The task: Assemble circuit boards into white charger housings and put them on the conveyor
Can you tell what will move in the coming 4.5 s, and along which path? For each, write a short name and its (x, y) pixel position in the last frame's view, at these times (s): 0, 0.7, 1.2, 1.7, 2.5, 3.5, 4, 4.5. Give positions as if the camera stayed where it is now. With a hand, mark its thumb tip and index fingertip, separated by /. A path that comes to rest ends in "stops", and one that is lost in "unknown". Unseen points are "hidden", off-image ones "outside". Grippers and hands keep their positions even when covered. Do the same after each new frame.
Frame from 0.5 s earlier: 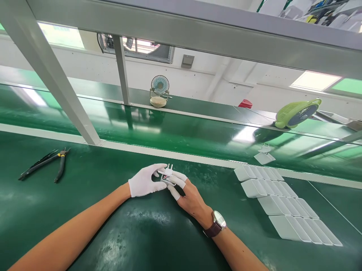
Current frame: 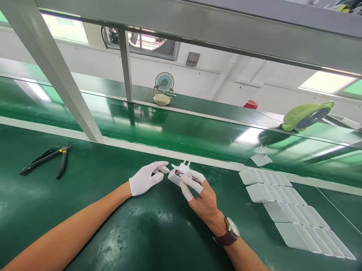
white charger housing with circuit board and plug: (178, 175) (187, 187) (191, 188) (194, 184) (196, 179) (172, 164) (141, 128) (74, 104)
right hand: (182, 184)/(177, 175) (177, 184)/(174, 173) (178, 184)/(176, 172) (179, 183)/(175, 173) (187, 173)/(177, 173) (180, 185)/(177, 173) (175, 188)/(171, 181) unknown

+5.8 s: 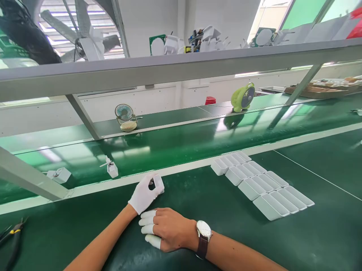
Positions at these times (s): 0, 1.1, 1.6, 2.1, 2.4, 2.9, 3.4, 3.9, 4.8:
empty white charger housing: (158, 184) (161, 188) (160, 187) (161, 183) (161, 183) (164, 182) stops
left hand: (158, 184)/(157, 173) (163, 194)/(161, 179) (161, 194)/(161, 175) (162, 191)/(159, 173) (161, 192)/(156, 172) (161, 192)/(161, 175) (163, 192)/(161, 190) (161, 189)/(163, 191) (160, 189)/(164, 188)

